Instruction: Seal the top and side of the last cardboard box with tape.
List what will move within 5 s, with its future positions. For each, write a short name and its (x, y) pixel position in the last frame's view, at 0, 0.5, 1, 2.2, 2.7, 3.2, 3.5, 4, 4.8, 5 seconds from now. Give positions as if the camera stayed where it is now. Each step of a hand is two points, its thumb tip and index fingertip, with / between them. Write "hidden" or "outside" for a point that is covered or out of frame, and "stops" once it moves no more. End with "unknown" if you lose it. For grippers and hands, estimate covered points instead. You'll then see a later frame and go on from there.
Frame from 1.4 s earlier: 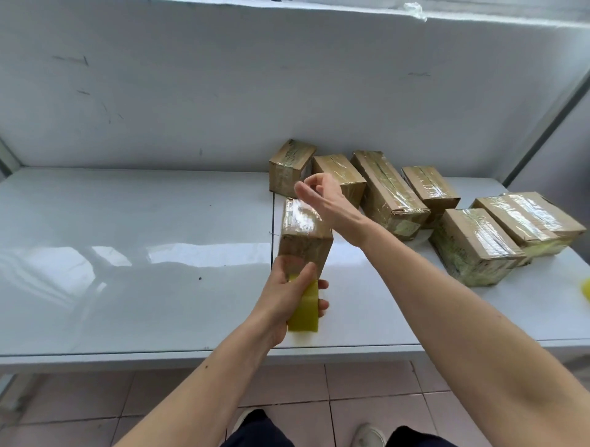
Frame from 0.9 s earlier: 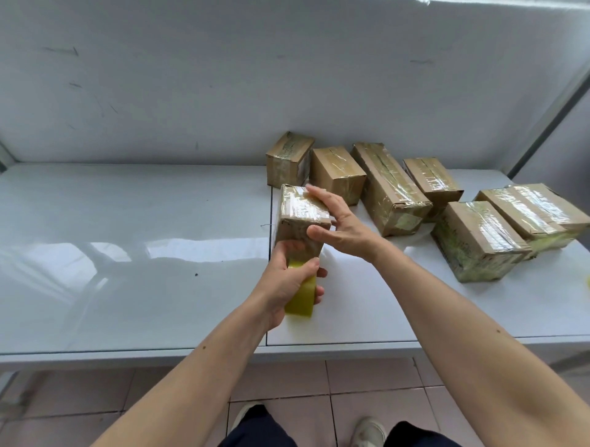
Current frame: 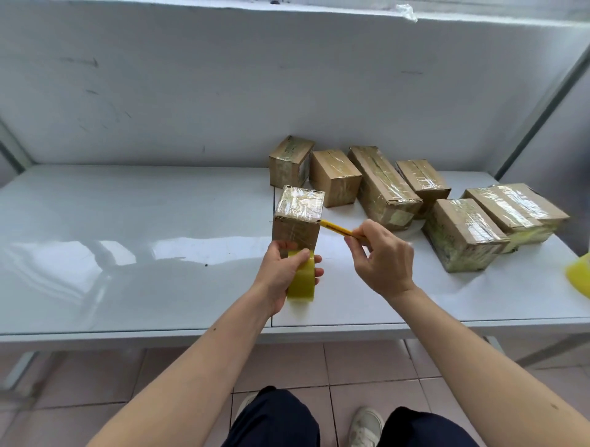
small taped cardboard box: (298, 219) (298, 219) (298, 219) (298, 219) (294, 228) (299, 223) (304, 262) (308, 267) (306, 253) (309, 257)
yellow tape roll: (301, 276) (291, 283) (287, 282) (240, 233) (261, 233) (265, 245) (266, 267) (271, 266) (272, 263) (277, 261)
yellow utility knife: (341, 230) (325, 246) (328, 265) (330, 254) stops
left hand: (311, 252)/(301, 244) (301, 259)/(291, 249) (297, 260)/(287, 250) (279, 202)/(249, 206) (285, 209)/(260, 212) (287, 224)/(262, 219) (281, 228)/(265, 238) (292, 247)/(266, 238) (289, 229)/(262, 233) (294, 225)/(271, 231)
right hand: (350, 234)/(360, 240) (335, 248)/(343, 251) (342, 266)/(347, 265) (341, 216)/(346, 205) (300, 201)/(301, 194) (298, 177)/(309, 199) (320, 210)/(322, 234) (297, 214)/(311, 223) (313, 200)/(324, 205) (311, 203)/(322, 215)

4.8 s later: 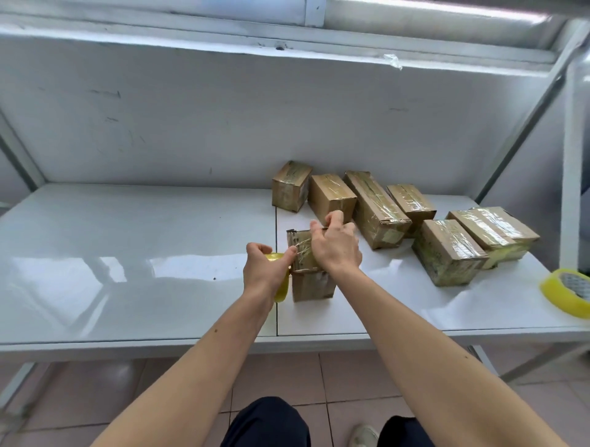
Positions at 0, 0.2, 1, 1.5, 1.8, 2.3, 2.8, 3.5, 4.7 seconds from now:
small taped cardboard box: (311, 265) (313, 270) (312, 260) (308, 278) (310, 282) (302, 256) (302, 257) (300, 228) (301, 227)
yellow tape roll: (278, 276) (283, 273) (282, 271) (278, 284) (277, 283) (270, 263) (269, 266) (266, 247) (305, 289)
left hand: (294, 244)/(270, 248) (299, 241)/(277, 247) (283, 232)/(273, 241) (298, 269)/(270, 259) (300, 269)/(269, 259) (286, 233)/(260, 238) (286, 233)/(258, 240) (266, 225)/(262, 220) (313, 265)/(309, 262)
right hand: (316, 219)/(325, 223) (313, 221)/(322, 232) (315, 227)/(322, 236) (308, 243)/(322, 235) (304, 226)/(314, 237) (322, 212)/(324, 223) (293, 232)/(316, 217) (302, 194)/(311, 213) (313, 256)/(326, 280)

